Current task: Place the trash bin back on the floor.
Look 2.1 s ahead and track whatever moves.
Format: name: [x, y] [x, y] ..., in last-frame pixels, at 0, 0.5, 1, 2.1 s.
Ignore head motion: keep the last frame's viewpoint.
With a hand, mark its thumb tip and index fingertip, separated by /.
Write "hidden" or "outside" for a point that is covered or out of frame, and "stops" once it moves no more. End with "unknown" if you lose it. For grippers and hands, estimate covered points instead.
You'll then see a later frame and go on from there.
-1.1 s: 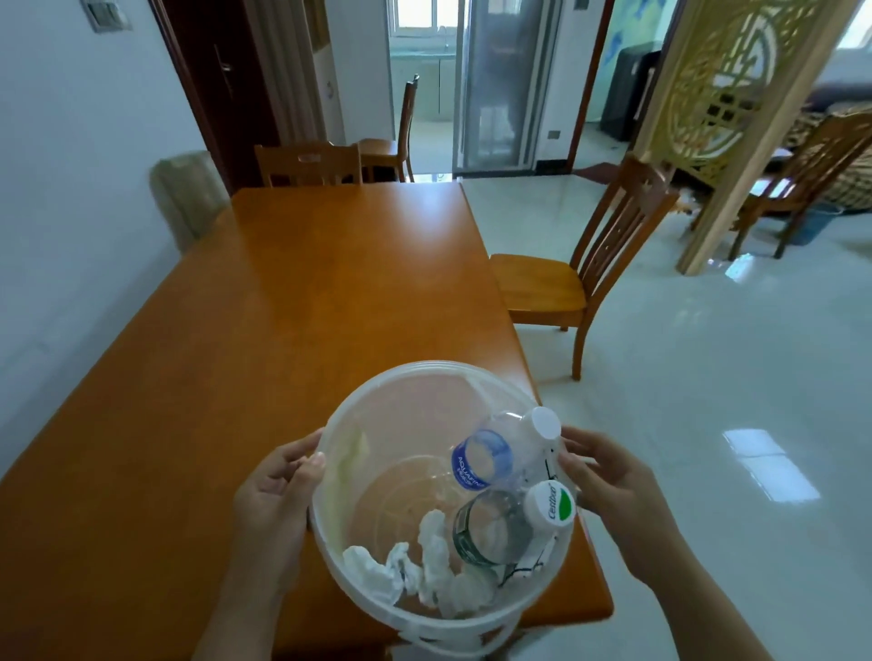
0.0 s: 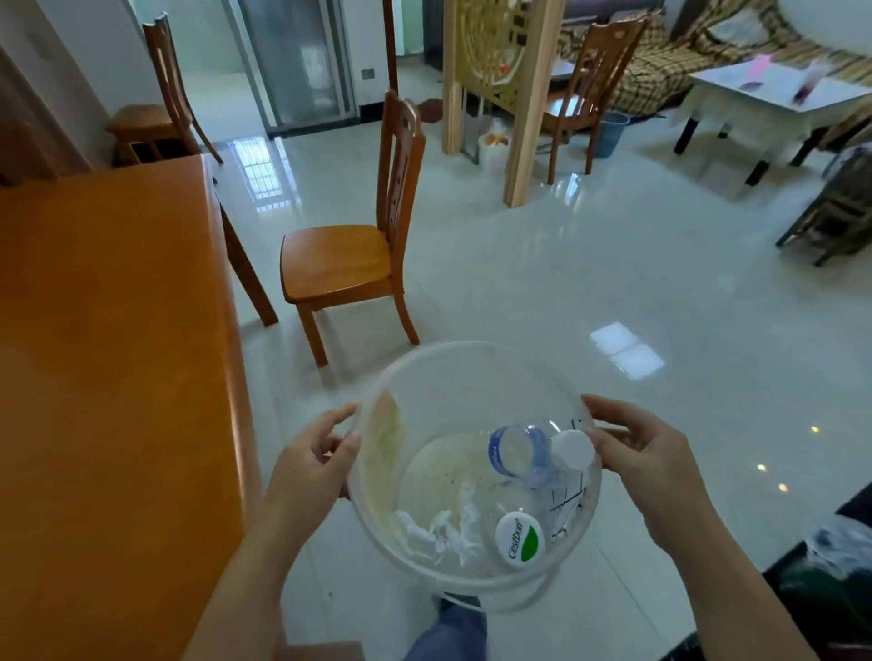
translucent plastic trash bin: [474, 470] [460, 313] [388, 289] [368, 411]
left hand: [363, 429]/[364, 401] [379, 306]/[374, 284] [319, 307]/[308, 295] [350, 435]/[340, 433]
right hand: [578, 426]/[581, 398] [529, 278]/[526, 259] [432, 255]/[424, 242] [387, 384]/[376, 381]

